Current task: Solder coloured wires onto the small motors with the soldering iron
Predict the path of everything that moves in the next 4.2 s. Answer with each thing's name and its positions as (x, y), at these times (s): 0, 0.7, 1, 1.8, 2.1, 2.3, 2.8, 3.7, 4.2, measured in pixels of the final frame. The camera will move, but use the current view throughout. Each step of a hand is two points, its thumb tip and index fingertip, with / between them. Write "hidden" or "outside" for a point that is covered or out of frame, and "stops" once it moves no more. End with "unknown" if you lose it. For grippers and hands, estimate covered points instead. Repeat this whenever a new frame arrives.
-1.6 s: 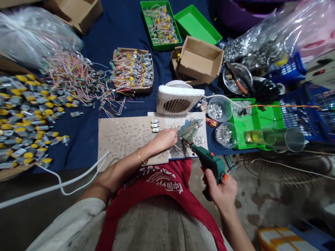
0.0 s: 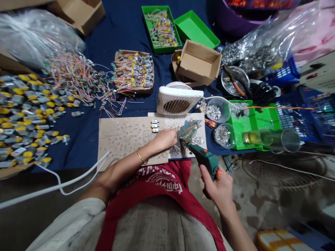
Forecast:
green soldering gun: (206, 159) (228, 162) (225, 161) (225, 161) (234, 165) (243, 170) (244, 171) (248, 172) (236, 167)
left hand: (174, 138)/(174, 140) (174, 138)/(174, 140) (174, 137)/(174, 140) (173, 137)/(174, 139) (174, 138)/(174, 140) (174, 139)/(174, 140) (172, 141)/(172, 143) (185, 125)/(183, 125) (174, 141)/(172, 142)
right hand: (201, 165)/(201, 170) (239, 165)/(220, 164) (232, 163)/(218, 162) (230, 163)/(220, 160) (237, 170)/(225, 164) (241, 175)/(233, 166) (242, 175)/(236, 168) (245, 175)/(239, 169) (232, 170)/(228, 165)

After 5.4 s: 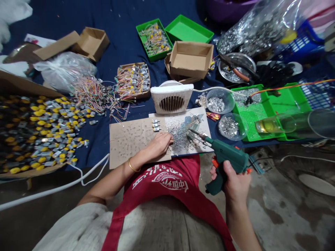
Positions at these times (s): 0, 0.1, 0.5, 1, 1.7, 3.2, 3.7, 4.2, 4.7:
green soldering gun: (229, 155) (226, 154) (226, 158) (220, 159) (205, 149) (202, 147) (200, 144) (198, 145) (212, 149)
right hand: (222, 159)/(218, 160) (220, 158)/(216, 161) (218, 164)/(215, 165) (213, 164)/(212, 165) (199, 155)/(204, 167) (197, 153)/(204, 165) (195, 151)/(197, 154) (193, 151)/(200, 159) (206, 155)/(209, 165)

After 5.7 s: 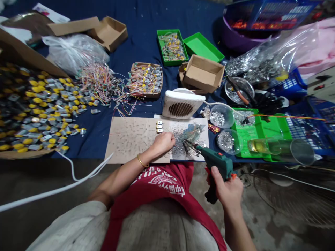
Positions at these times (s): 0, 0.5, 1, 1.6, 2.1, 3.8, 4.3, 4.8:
green soldering gun: (217, 161) (213, 159) (208, 159) (208, 159) (203, 157) (182, 140) (179, 139) (178, 140)
left hand: (171, 140)/(172, 143) (152, 148)/(154, 147) (160, 147)/(160, 149) (155, 147)/(155, 150) (153, 145)/(155, 145) (163, 148)/(163, 150) stops
right hand: (212, 166)/(210, 177) (207, 164)/(205, 169) (203, 164)/(201, 163) (203, 163)/(201, 164) (198, 161)/(199, 163) (187, 141)/(179, 139) (184, 139)/(177, 137) (183, 138)/(175, 137)

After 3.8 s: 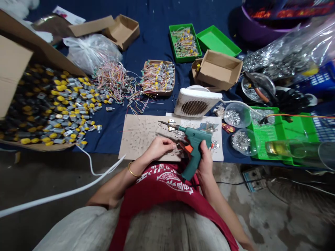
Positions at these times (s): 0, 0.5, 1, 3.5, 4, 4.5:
green soldering gun: (197, 139) (194, 137) (193, 139) hidden hidden (245, 143)
left hand: (176, 146)/(175, 148) (176, 147)/(174, 147) (178, 149)/(175, 149) (168, 127)/(167, 127) stops

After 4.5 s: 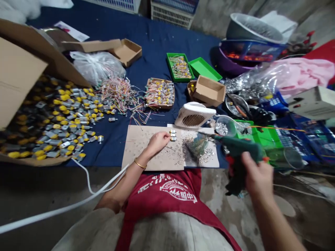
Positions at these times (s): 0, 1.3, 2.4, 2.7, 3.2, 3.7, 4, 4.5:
green soldering gun: (240, 149) (201, 139) (215, 141) (217, 150) (219, 154) (222, 156) (224, 157) (214, 153)
left hand: (169, 138)/(170, 139) (168, 139)/(170, 140) (168, 139)/(169, 140) (168, 139)/(169, 140) (164, 138)/(164, 138) (169, 145)/(167, 146) (169, 146)/(168, 149) (168, 142)/(169, 144)
right hand: (240, 151)/(234, 157) (199, 142)/(208, 156) (212, 147)/(215, 158) (216, 156)/(215, 165) (218, 161)/(214, 165) (221, 162)/(218, 168) (224, 163)/(221, 172) (216, 157)/(207, 165)

